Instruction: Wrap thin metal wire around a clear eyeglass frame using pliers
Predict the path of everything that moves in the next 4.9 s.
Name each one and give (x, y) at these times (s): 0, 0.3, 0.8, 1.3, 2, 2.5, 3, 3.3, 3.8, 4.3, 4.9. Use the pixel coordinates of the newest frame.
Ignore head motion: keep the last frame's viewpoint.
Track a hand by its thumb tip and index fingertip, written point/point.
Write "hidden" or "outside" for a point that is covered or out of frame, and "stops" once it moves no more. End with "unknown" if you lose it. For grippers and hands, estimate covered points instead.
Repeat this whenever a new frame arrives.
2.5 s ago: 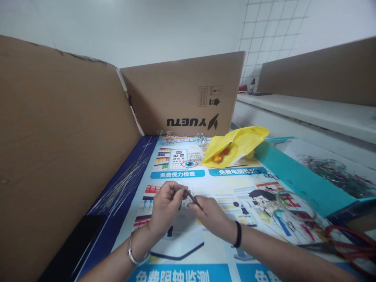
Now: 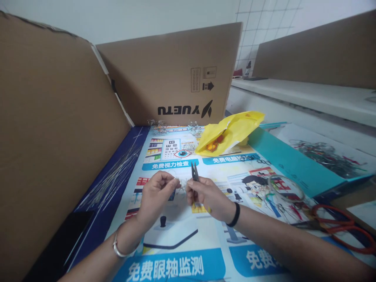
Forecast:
yellow-handled pliers: (196, 177) (186, 192) (183, 193) (184, 191) (187, 194) (191, 182) (195, 175) (191, 176) stops
left hand: (177, 180)/(174, 181) (170, 173)/(167, 175) (170, 174)/(168, 177) (175, 176)/(175, 179) (174, 177)/(170, 179) (176, 181)/(179, 184) (162, 165)/(163, 165) (162, 161)/(168, 168) (174, 182)/(173, 173) (176, 183)/(175, 176) (175, 182)/(175, 177)
right hand: (189, 182)/(189, 190) (180, 193)/(182, 209) (177, 196)/(184, 211) (180, 195)/(186, 210) (183, 198)/(193, 204) (190, 187)/(198, 185) (191, 178)/(197, 178) (188, 179)/(195, 178) (187, 178)/(193, 177) (188, 179)/(195, 177) (190, 180)/(197, 178)

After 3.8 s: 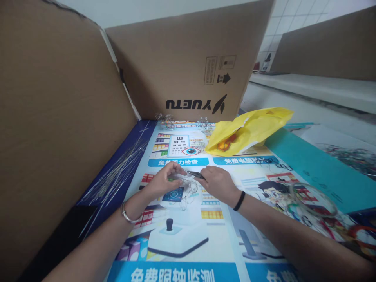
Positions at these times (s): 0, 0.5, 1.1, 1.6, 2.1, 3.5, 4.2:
left hand: (183, 182)/(182, 172) (185, 183)/(184, 176) (183, 182)/(183, 176) (184, 183)/(184, 177) (182, 182)/(185, 178) stops
right hand: (196, 179)/(203, 178) (198, 179)/(204, 178) (199, 181)/(206, 179) (200, 181)/(206, 180) (199, 182)/(206, 180) (206, 178)/(209, 180) (205, 174)/(209, 176)

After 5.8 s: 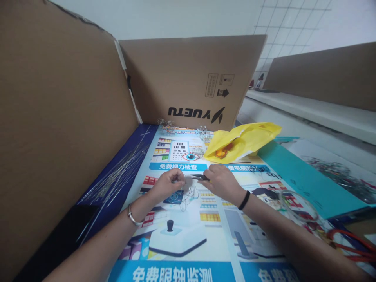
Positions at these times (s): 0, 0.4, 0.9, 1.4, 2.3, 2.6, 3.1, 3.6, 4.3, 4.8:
yellow-handled pliers: (201, 178) (201, 185) (198, 185) (198, 184) (198, 184) (197, 184) (197, 184) (197, 184) (196, 182) (195, 180)
right hand: (200, 181)/(207, 178) (200, 189)/(207, 187) (200, 189)/(206, 185) (199, 187)/(206, 184) (199, 188)/(206, 184) (200, 188)/(206, 184) (201, 187)/(206, 184) (204, 185)/(206, 183) (199, 185)/(206, 182) (196, 183)/(204, 182)

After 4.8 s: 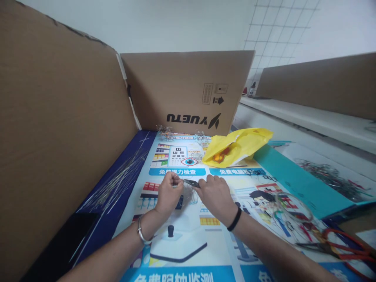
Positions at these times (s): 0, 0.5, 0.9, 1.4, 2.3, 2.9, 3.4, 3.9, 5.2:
thin silver wire frame: (189, 193) (188, 195) (189, 195) (189, 202) (188, 193) stops
left hand: (181, 182)/(178, 181) (181, 183)/(179, 181) (185, 185)/(181, 182) (189, 194)/(185, 186) (183, 181)/(179, 178) (179, 180)/(177, 176) (179, 179)/(177, 176) (181, 179)/(178, 176) (185, 184)/(181, 176)

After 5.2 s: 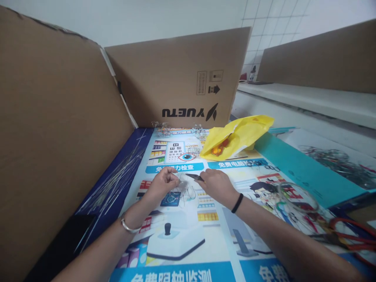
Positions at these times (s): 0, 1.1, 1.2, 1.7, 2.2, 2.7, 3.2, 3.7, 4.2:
left hand: (180, 181)/(176, 173) (185, 188)/(191, 169) (187, 188)/(192, 171) (186, 187)/(191, 180) (186, 187)/(189, 180) (185, 185)/(187, 178) (186, 186)/(188, 181) (184, 183)/(185, 181) (183, 183)/(184, 182)
right hand: (197, 181)/(203, 180) (202, 184)/(208, 183) (203, 184)/(208, 183) (202, 185)/(207, 184) (204, 185)/(208, 185) (206, 185)/(208, 185) (202, 187)/(206, 186) (198, 188)/(205, 186) (202, 189)/(206, 186)

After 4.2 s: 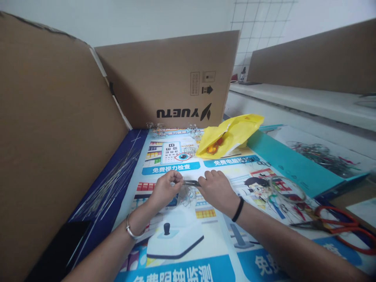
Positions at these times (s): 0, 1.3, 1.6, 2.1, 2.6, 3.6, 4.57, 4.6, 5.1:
thin silver wire frame: (187, 193) (186, 193) (186, 193) (186, 194) (186, 194) (185, 194) (182, 203) stops
left hand: (181, 183)/(182, 181) (183, 182)/(181, 180) (182, 182)/(181, 180) (181, 183)/(181, 181) (180, 182)/(180, 181) (183, 183)/(180, 181) (184, 191)/(178, 185) stops

